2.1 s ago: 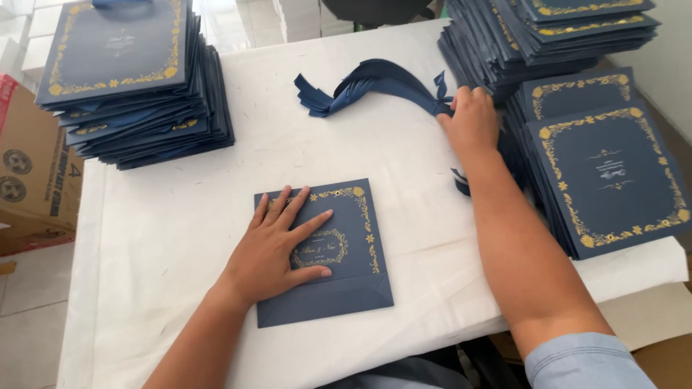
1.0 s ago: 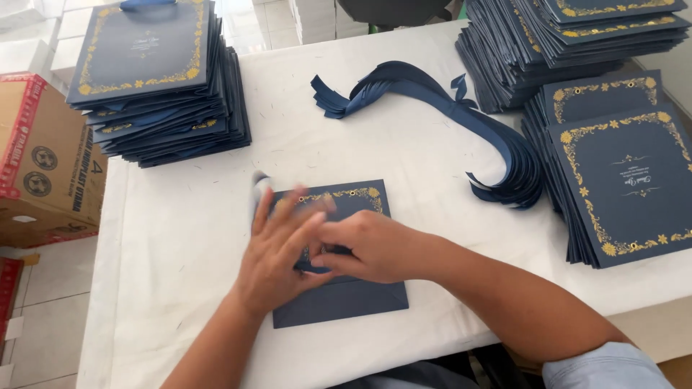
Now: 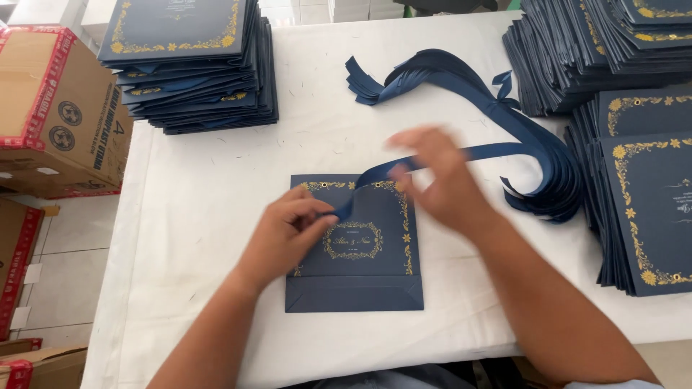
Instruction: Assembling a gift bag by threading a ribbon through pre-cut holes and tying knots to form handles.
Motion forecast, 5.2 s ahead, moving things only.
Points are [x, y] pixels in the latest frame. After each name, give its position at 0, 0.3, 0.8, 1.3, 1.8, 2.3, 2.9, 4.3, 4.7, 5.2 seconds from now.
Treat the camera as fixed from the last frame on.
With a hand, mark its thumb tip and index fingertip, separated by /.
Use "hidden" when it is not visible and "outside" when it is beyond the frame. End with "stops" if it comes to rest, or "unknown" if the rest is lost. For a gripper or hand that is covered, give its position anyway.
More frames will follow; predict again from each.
single blue satin ribbon: [427, 160] [429, 155] [461, 207] [459, 208] [458, 207] [453, 210] [453, 211] [454, 211] [459, 217] [457, 221]
left hand: [332, 219]/[331, 210] [332, 223]/[337, 214] [337, 222]/[343, 225] [338, 221]/[336, 201] [336, 218]/[338, 210] [336, 216]/[337, 209] [337, 218]/[338, 210] [336, 228]/[341, 222] [328, 221]/[336, 211] [334, 218]/[336, 215]
right hand: [399, 170]/[396, 145] [350, 230]/[351, 222] [342, 223]/[343, 211] [350, 214]/[348, 211] [349, 215]/[346, 215] [348, 214]/[344, 215] [351, 214]/[346, 214] [346, 208]/[339, 219] [346, 216]/[346, 221] [342, 216]/[342, 216]

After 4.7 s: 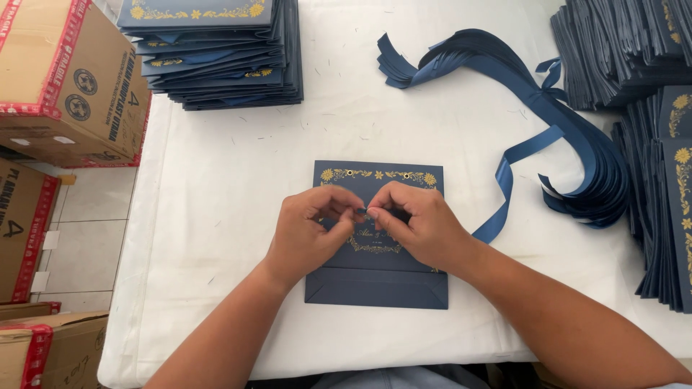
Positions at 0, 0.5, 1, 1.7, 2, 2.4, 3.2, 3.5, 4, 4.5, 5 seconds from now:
navy gift bag with gold floral print: [377, 237] [377, 237] [376, 248] [384, 288] [386, 287] [384, 288] [380, 287] [385, 292] [383, 283] [384, 284] [379, 289]
single blue satin ribbon: [497, 219] [496, 224] [521, 216] [501, 225] [502, 222] [501, 224] [500, 228] [495, 221] [465, 177] [375, 256] [365, 245]
left hand: [354, 214]/[363, 204] [360, 212]/[362, 209] [362, 227]/[347, 169] [350, 214]/[360, 228] [355, 233]/[359, 224] [364, 232]/[357, 221] [362, 227]/[352, 220] [347, 214]/[347, 204] [315, 189]/[311, 172] [363, 250]/[374, 205] [337, 216]/[344, 213]
right hand: [373, 210]/[372, 215] [369, 210]/[369, 209] [407, 178]/[407, 179] [373, 217]/[378, 219] [375, 212]/[381, 215] [370, 220]/[379, 223] [367, 221]/[368, 213] [360, 259]/[364, 206] [382, 235]/[382, 189] [384, 253]/[366, 234] [396, 195]/[378, 176]

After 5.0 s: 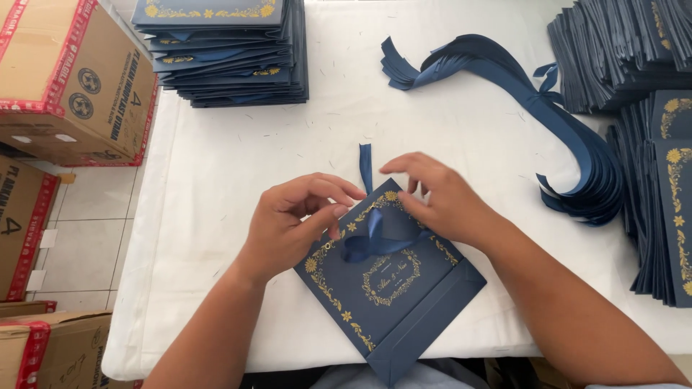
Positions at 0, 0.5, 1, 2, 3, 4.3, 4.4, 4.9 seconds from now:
navy gift bag with gold floral print: [388, 278] [391, 276] [404, 263] stops
single blue satin ribbon: [374, 236] [382, 229] [374, 246] [430, 216] [417, 245] [435, 262] [435, 263] [412, 228]
left hand: [348, 207]/[355, 204] [364, 252]/[351, 254] [326, 265]/[312, 269] [380, 248]/[373, 235] [363, 220]/[361, 185] [372, 231]/[376, 214] [372, 230]/[376, 215] [372, 216]/[371, 212]
right hand: [403, 191]/[385, 172] [396, 207]/[388, 181] [426, 174]/[412, 160] [358, 276]/[365, 242] [371, 221]/[369, 207] [377, 221]/[375, 227] [377, 223]/[375, 228] [376, 223]/[377, 216]

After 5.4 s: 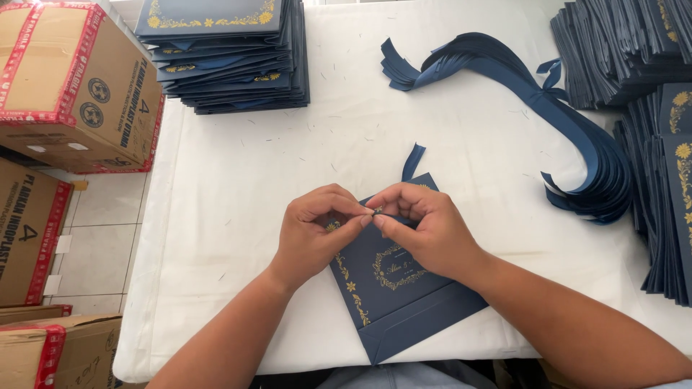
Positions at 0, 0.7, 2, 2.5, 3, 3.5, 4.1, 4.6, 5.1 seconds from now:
navy gift bag with gold floral print: [403, 265] [401, 265] [407, 273] [406, 271] [393, 296] [384, 302] [387, 308] stops
single blue satin ribbon: [405, 223] [408, 215] [427, 214] [447, 216] [367, 237] [391, 266] [370, 249] [370, 246] [367, 237]
left hand: [369, 218]/[368, 212] [344, 223]/[336, 212] [352, 241]/[356, 231] [346, 231]/[354, 219] [287, 179]/[292, 164] [353, 212]/[320, 227] [325, 188]/[320, 196] [331, 209]/[323, 221] [335, 194]/[320, 202]
right hand: [376, 216]/[372, 212] [379, 214]/[378, 214] [362, 240]/[370, 241] [352, 269]/[357, 213] [352, 271]/[361, 220] [394, 208]/[425, 215] [390, 164]/[399, 174] [385, 200]/[397, 205] [375, 189]/[390, 188]

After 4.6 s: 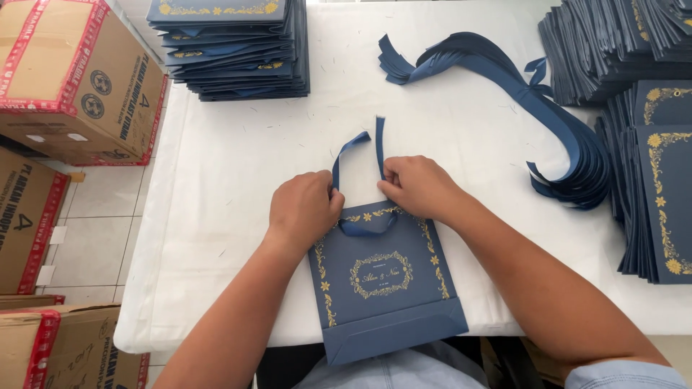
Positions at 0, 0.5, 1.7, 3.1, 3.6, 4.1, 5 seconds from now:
single blue satin ribbon: [368, 227] [365, 218] [363, 210] stops
left hand: [332, 190]/[324, 202] [336, 176]/[321, 185] [337, 118]/[338, 123] [366, 126]/[362, 123] [362, 124]/[363, 115] [359, 129]/[360, 121] [359, 123]/[362, 116]
right hand: [383, 183]/[395, 190] [373, 173]/[388, 172] [363, 121]/[370, 123] [372, 112]/[376, 115] [368, 121]/[374, 115] [359, 132]/[368, 121] [364, 129]/[368, 117]

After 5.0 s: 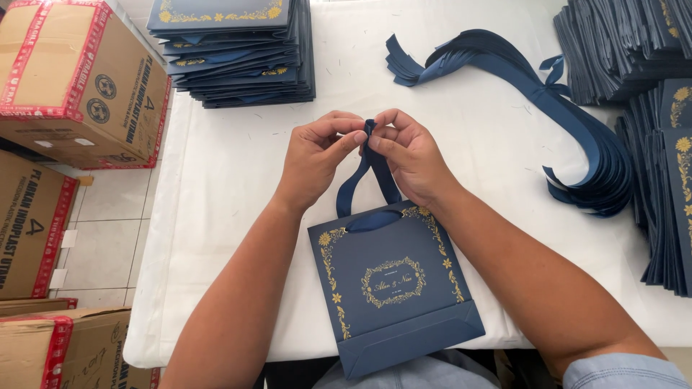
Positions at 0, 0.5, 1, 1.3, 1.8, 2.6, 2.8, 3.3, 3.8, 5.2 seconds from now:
navy gift bag with gold floral print: [394, 285] [394, 285] [394, 285] [394, 285] [394, 285] [390, 274] [387, 252] [392, 233] stops
single blue satin ribbon: [372, 219] [372, 220] [372, 220] [371, 219] [371, 219] [363, 194] [358, 175] [360, 157] [364, 156] [368, 160]
left hand: [367, 133]/[370, 126] [372, 134]/[374, 127] [371, 133]/[369, 128] [359, 123]/[359, 123] [350, 119]/[352, 118] [325, 113]/[330, 113] [316, 112]/[318, 111] [355, 140]/[354, 139] [355, 157]/[344, 123] [360, 152]/[359, 112]
right hand: [372, 138]/[375, 125] [371, 135]/[372, 123] [373, 133]/[372, 125] [360, 145]/[381, 132] [359, 146]/[363, 144] [372, 161]/[354, 170] [371, 158]/[356, 164] [365, 143]/[370, 152] [372, 145]/[375, 154] [365, 145]/[369, 142]

